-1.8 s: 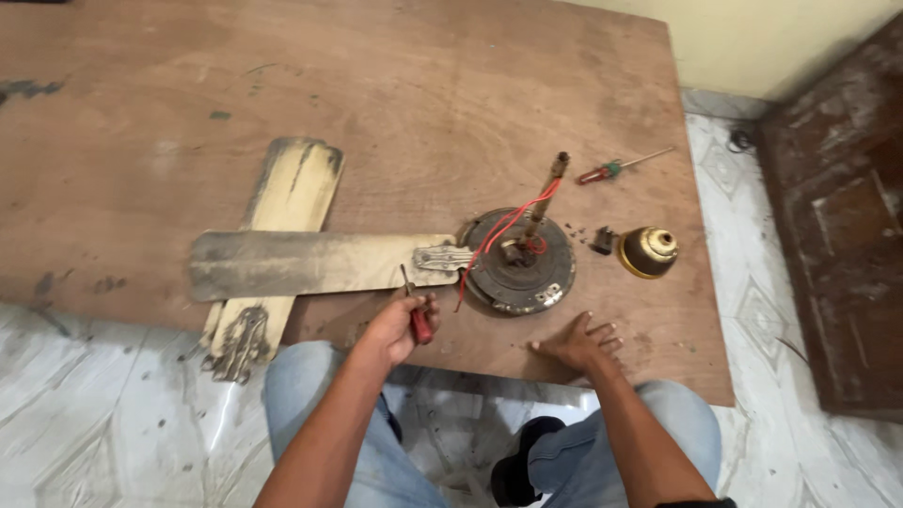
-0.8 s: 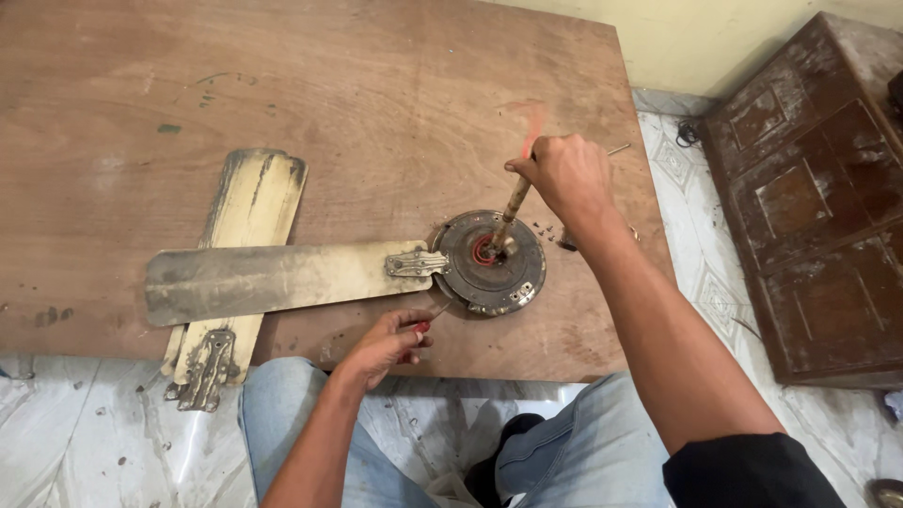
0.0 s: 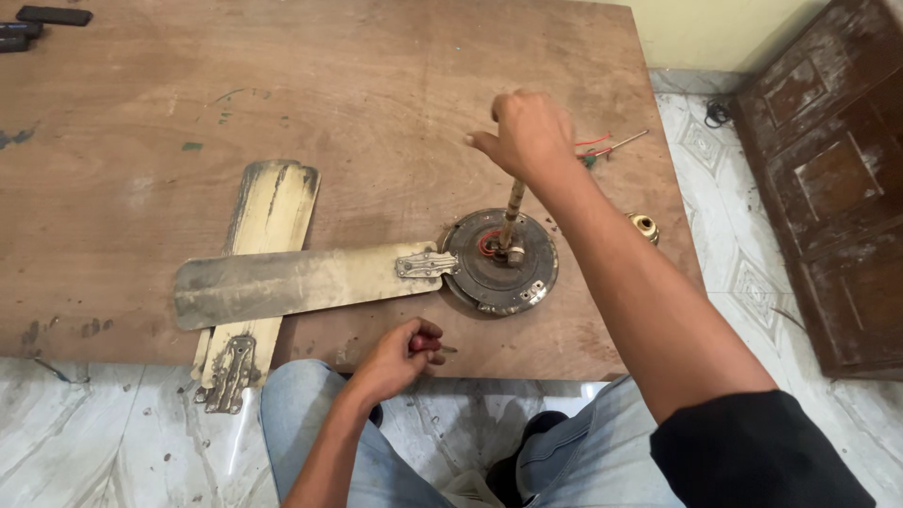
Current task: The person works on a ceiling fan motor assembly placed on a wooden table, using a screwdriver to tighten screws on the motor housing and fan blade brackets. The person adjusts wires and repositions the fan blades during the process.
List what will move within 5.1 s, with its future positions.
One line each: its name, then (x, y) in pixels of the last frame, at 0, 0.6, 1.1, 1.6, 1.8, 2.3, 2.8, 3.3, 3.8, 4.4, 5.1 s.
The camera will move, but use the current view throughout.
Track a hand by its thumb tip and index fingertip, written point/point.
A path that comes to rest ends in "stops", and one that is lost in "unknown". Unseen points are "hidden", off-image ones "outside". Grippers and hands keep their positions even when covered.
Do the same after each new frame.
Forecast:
red-handled screwdriver: (427, 344) (398, 229) (430, 219) (437, 219) (436, 220) (440, 222) (449, 225) (453, 220) (447, 220) (457, 220) (456, 219)
ceiling fan motor with downrod and red wires: (498, 260) (487, 237) (475, 232) (469, 227) (468, 227) (472, 226) (476, 226) (478, 221) (474, 221) (479, 213) (490, 202)
left hand: (430, 351)/(438, 338) (401, 212)/(400, 206) (434, 222)/(431, 191) (439, 223)/(440, 196) (440, 224)/(441, 198) (445, 226)/(446, 200) (452, 228)/(458, 196) (456, 224)/(460, 201) (451, 221)/(452, 200) (470, 201)/(470, 228) (459, 193)/(462, 221)
right hand: (469, 143)/(504, 123) (463, 130)/(495, 136) (466, 125)/(495, 134) (463, 116)/(490, 136) (463, 116)/(490, 135) (465, 114)/(491, 135) (462, 114)/(488, 135) (459, 118)/(486, 137) (458, 117)/(485, 139) (455, 116)/(480, 135) (452, 110)/(477, 132)

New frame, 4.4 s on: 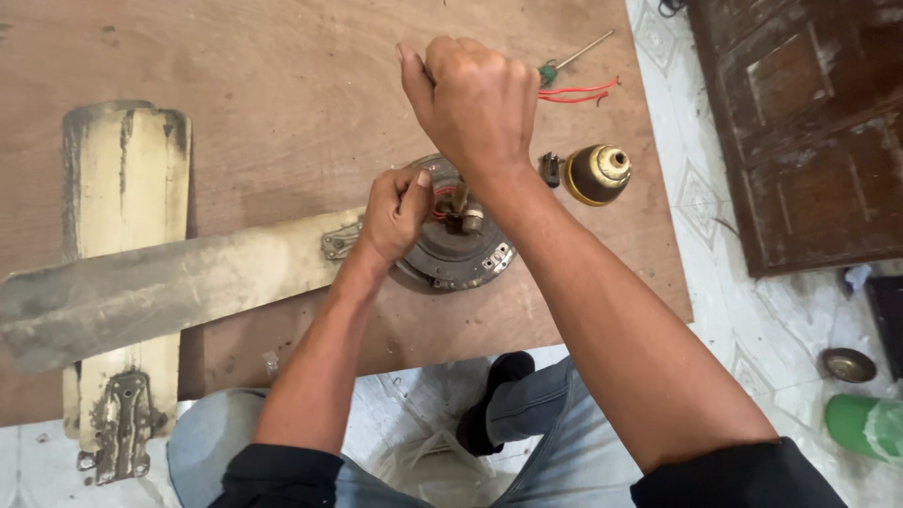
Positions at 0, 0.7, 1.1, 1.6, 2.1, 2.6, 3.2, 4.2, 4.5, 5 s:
red-handled screwdriver: (406, 202) (404, 201) (398, 190) (385, 229) (395, 216) (400, 213) (392, 215) (402, 215) stops
ceiling fan motor with downrod and red wires: (454, 223) (467, 207) (467, 224) (444, 243) (454, 240) stops
left hand: (424, 176)/(424, 212) (407, 164)/(412, 200) (415, 166)/(409, 176) (404, 225)/(409, 188) (403, 220)/(414, 183) (407, 220)/(413, 185) (395, 219)/(402, 186) (408, 221)/(410, 185) (406, 217)/(405, 182) (402, 219)/(413, 188)
right hand: (402, 50)/(445, 86) (398, 40)/(442, 83) (415, 37)/(449, 72) (397, 131)/(458, 143) (420, 105)/(465, 99) (427, 86)/(472, 84) (437, 65)/(476, 80) stops

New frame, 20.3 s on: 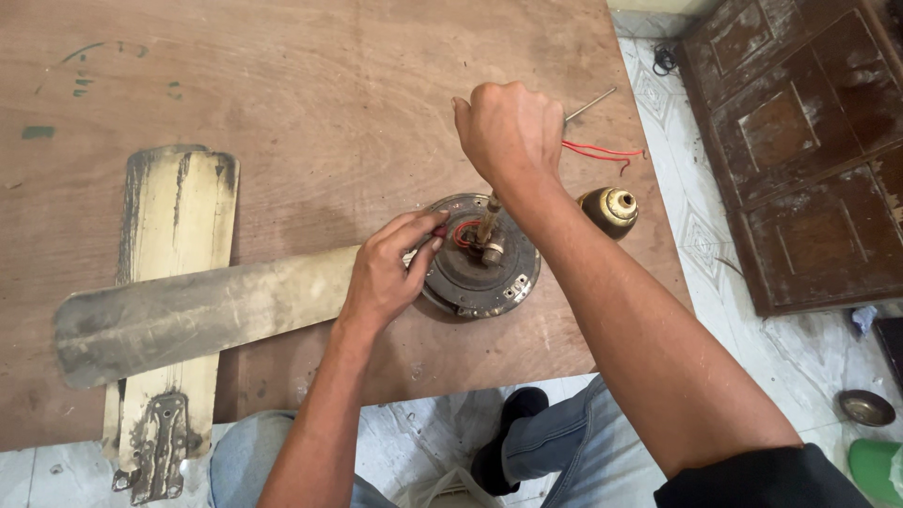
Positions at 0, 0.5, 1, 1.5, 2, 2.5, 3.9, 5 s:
ceiling fan motor with downrod and red wires: (478, 254) (478, 254) (477, 254) (485, 266) (509, 279) (509, 264) (494, 256) (490, 254)
left hand: (435, 242)/(442, 214) (437, 242)/(435, 213) (439, 242)/(438, 215) (442, 241)/(437, 222) (444, 245)/(437, 230) (458, 243)/(461, 216) (435, 240)/(435, 208) (441, 230)/(439, 203)
right hand: (456, 102)/(487, 124) (456, 102)/(487, 124) (454, 101)/(484, 122) (435, 131)/(475, 141) (495, 218)/(510, 153) (497, 213)/(535, 149) (489, 221)/(534, 148) (480, 212)/(521, 135)

